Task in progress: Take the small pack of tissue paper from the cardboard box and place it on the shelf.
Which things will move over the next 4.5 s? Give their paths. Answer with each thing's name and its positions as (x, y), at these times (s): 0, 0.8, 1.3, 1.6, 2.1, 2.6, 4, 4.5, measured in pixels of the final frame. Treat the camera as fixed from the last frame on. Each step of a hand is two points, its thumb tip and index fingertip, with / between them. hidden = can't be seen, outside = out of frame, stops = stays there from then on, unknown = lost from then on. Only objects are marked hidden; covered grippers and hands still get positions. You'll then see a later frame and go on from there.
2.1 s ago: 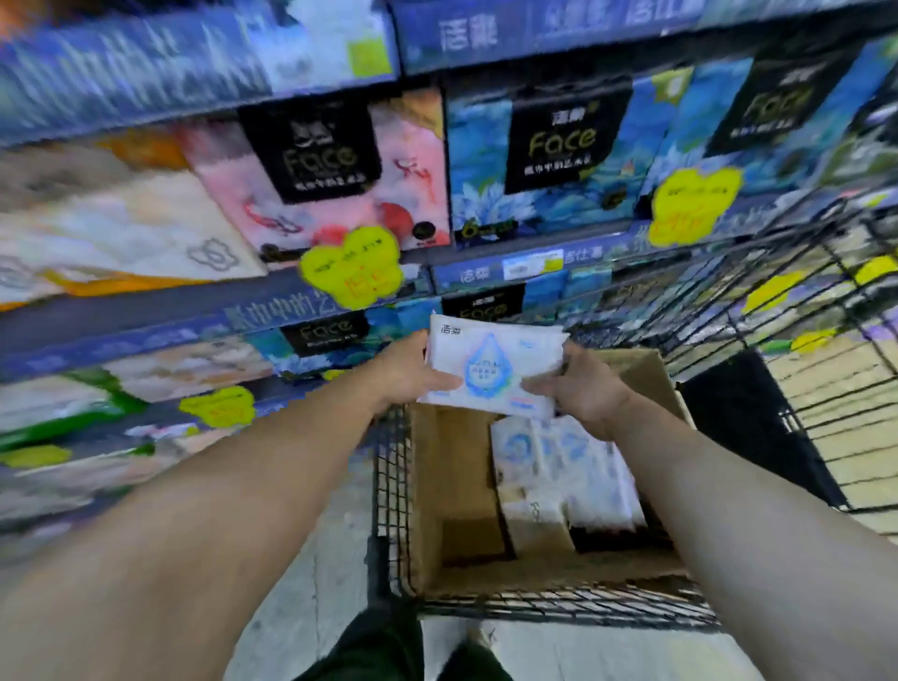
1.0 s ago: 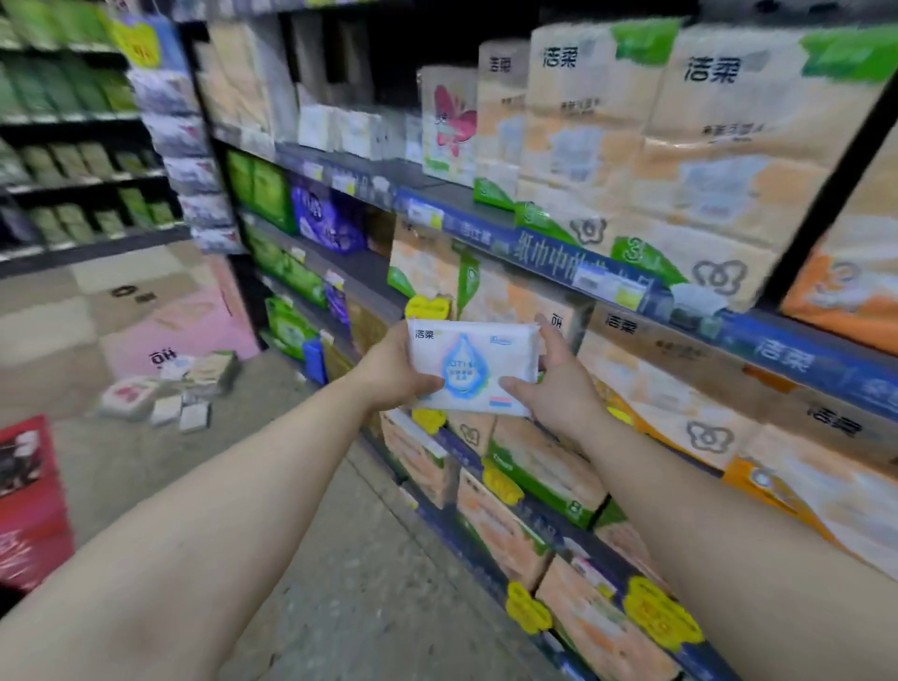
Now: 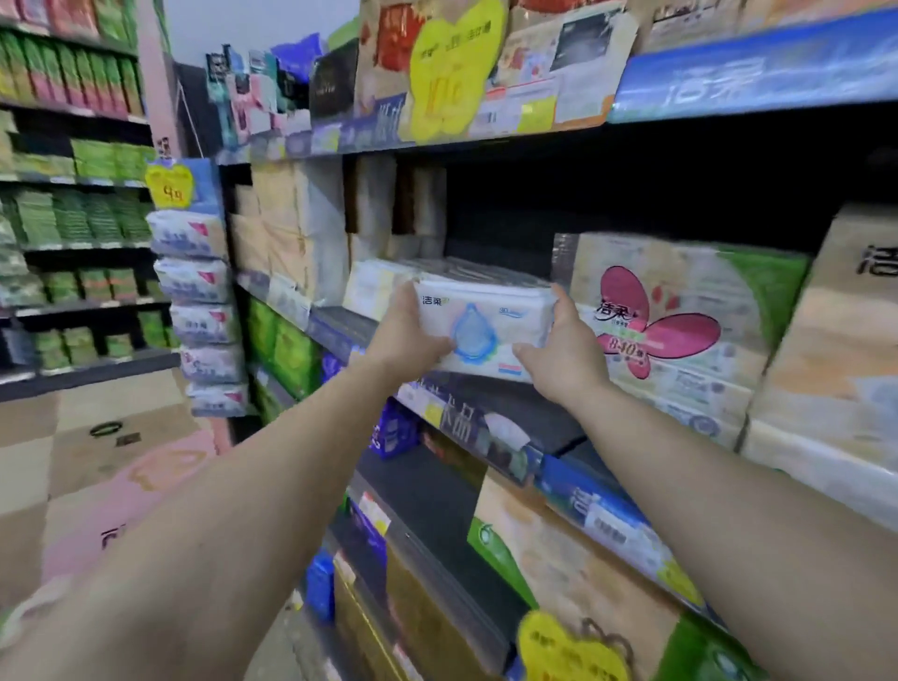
white tissue packs with blue droplet: (481, 330) (509, 332) (524, 330) (524, 325) stops
left hand: (454, 339)/(423, 298) (474, 333)/(483, 276) (492, 331)/(509, 291) (491, 322)/(513, 289) (495, 330)/(524, 270) (554, 393)/(578, 361) unknown
right hand: (519, 340)/(558, 284) (527, 349)/(551, 345) (540, 359)/(552, 346) (535, 345)/(559, 330) (522, 349)/(551, 312) (584, 397)/(600, 382) unknown

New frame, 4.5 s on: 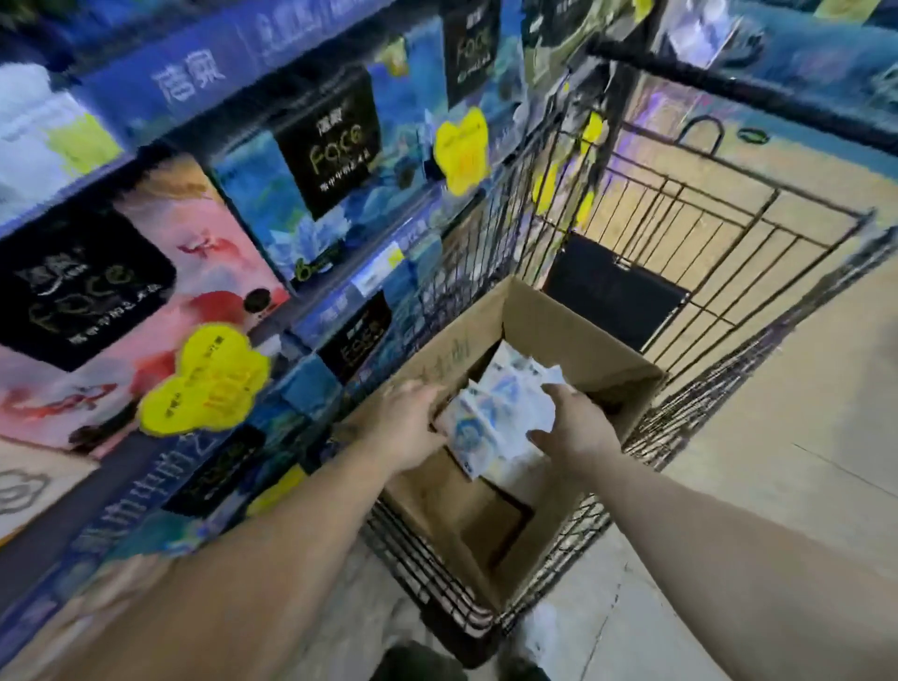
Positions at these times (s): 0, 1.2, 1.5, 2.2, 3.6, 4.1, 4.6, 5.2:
white tissue packs with blue droplet: (473, 435) (498, 436) (505, 427) (507, 422) hidden hidden hidden hidden
left hand: (451, 433)/(440, 381) (490, 426)/(474, 409) (499, 411)/(481, 399) (488, 426)/(463, 375) unknown
right hand: (526, 431)/(545, 384) (515, 428)/(534, 410) (516, 430)/(536, 406) (526, 426)/(530, 398) unknown

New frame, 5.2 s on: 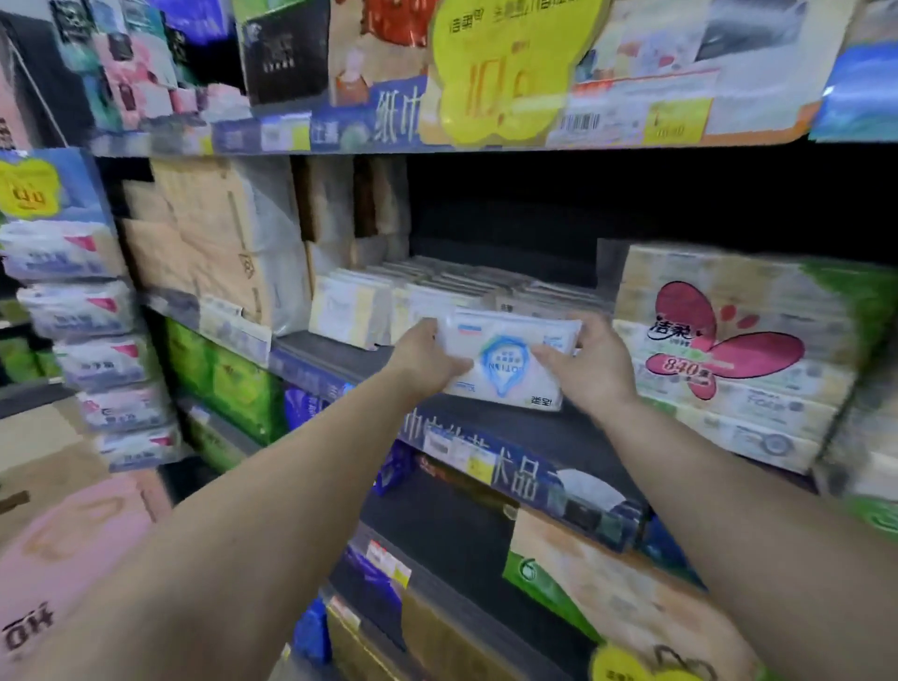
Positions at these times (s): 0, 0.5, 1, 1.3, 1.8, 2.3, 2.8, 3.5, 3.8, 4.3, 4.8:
white tissue packs with blue droplet: (505, 359) (526, 357) (484, 333) (520, 329) (504, 350) (519, 351) (513, 341) (514, 341) (505, 337) (505, 341) hidden
left hand: (471, 356)/(437, 333) (501, 358)/(486, 338) (477, 313)/(484, 301) (495, 346)/(506, 326) (482, 349)/(507, 309) (486, 348)/(508, 301) (481, 360)/(502, 295) (474, 372)/(501, 321) (478, 349)/(498, 302) (631, 462)/(669, 408) unknown
right hand: (534, 344)/(564, 320) (550, 344)/(569, 323) (479, 316)/(485, 307) (539, 321)/(540, 321) (526, 357)/(591, 317) (556, 360)/(586, 330) (541, 349)/(586, 326) (541, 380)/(557, 314) (529, 369)/(553, 309) (649, 468)/(705, 432) unknown

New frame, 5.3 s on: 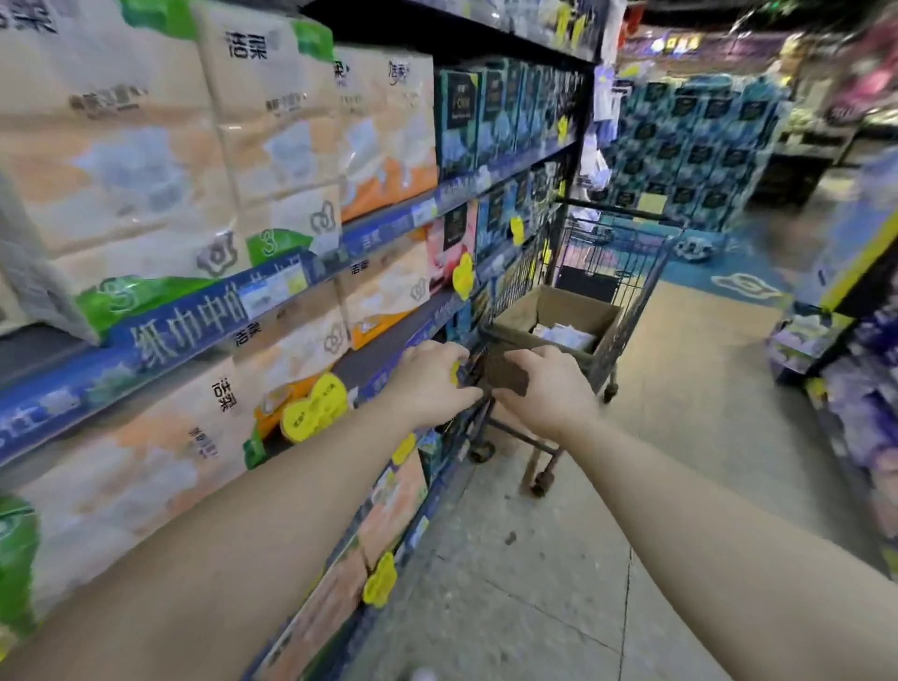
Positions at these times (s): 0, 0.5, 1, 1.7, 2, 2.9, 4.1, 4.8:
white tissue packs with blue droplet: hidden (550, 339) (550, 339) (550, 339) (548, 338) (558, 348) (521, 304) (467, 437)
left hand: (483, 387)/(466, 349) (545, 298)/(534, 283) (566, 278)/(552, 263) (549, 312)/(534, 307) (547, 330)/(534, 327) (553, 336)/(538, 334) (527, 283)/(500, 285) (507, 419)/(475, 436)
right hand: (494, 385)/(505, 352) (561, 301)/(570, 283) (594, 281)/(593, 266) (576, 312)/(576, 307) (562, 329)/(563, 326) (575, 341)/(577, 342) (537, 280)/(523, 279) (492, 379)/(467, 382)

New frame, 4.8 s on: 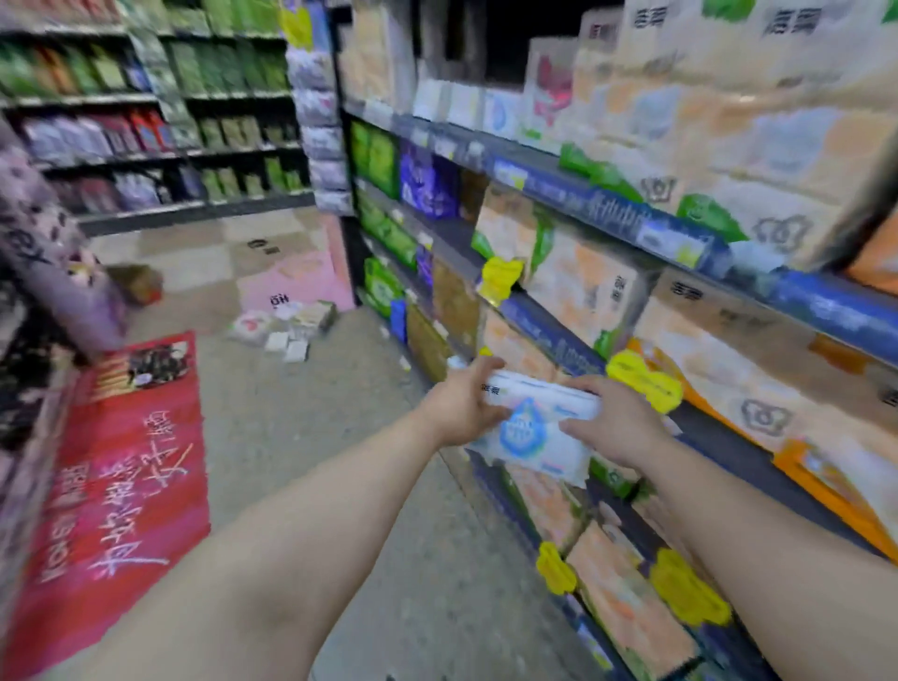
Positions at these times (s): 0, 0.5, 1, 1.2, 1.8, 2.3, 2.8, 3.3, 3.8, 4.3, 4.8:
white tissue packs with blue droplet: (530, 425) (441, 242) (448, 125) (461, 105) (484, 111) (486, 112) (474, 102) (478, 104) (481, 105) (473, 103) hidden
left hand: (508, 414)/(496, 367) (423, 231)/(416, 203) (435, 111)/(423, 88) (449, 95)/(441, 70) (481, 108)/(485, 88) (481, 126)/(489, 86) (470, 111)/(470, 74) (490, 117)/(503, 93) (485, 122)/(496, 89) (495, 116)/(507, 93) (572, 233)/(613, 218)
right hand: (564, 425)/(563, 392) (466, 233)/(465, 209) (467, 112)/(466, 91) (481, 94)/(479, 72) (496, 107)/(507, 89) (499, 117)/(514, 91) (493, 110)/(510, 84) (501, 129)/(521, 113) (483, 121)/(503, 101) (492, 121)/(512, 101) (580, 236)/(626, 225)

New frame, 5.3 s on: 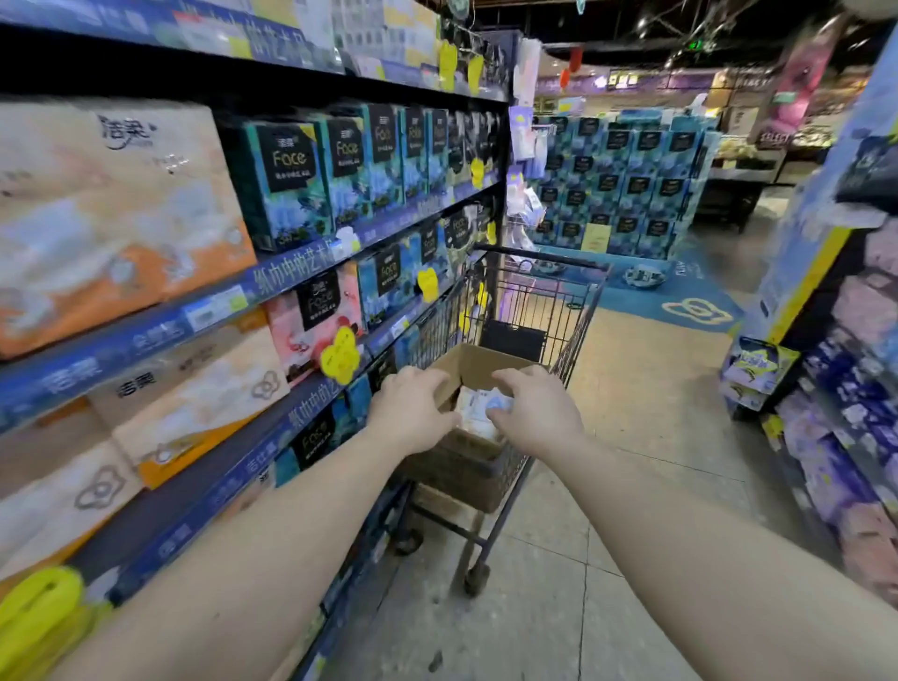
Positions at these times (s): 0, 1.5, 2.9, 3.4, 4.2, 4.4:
white tissue pack with blue droplet: (490, 409) (493, 391) (472, 360) (419, 340) hidden hidden
left hand: (464, 414)/(449, 377) (468, 399)/(460, 394) (462, 355)/(451, 364) (403, 358)/(380, 331) unknown
right hand: (487, 406)/(492, 370) (505, 393)/(507, 389) (487, 360)/(491, 357) (429, 328)/(419, 322) unknown

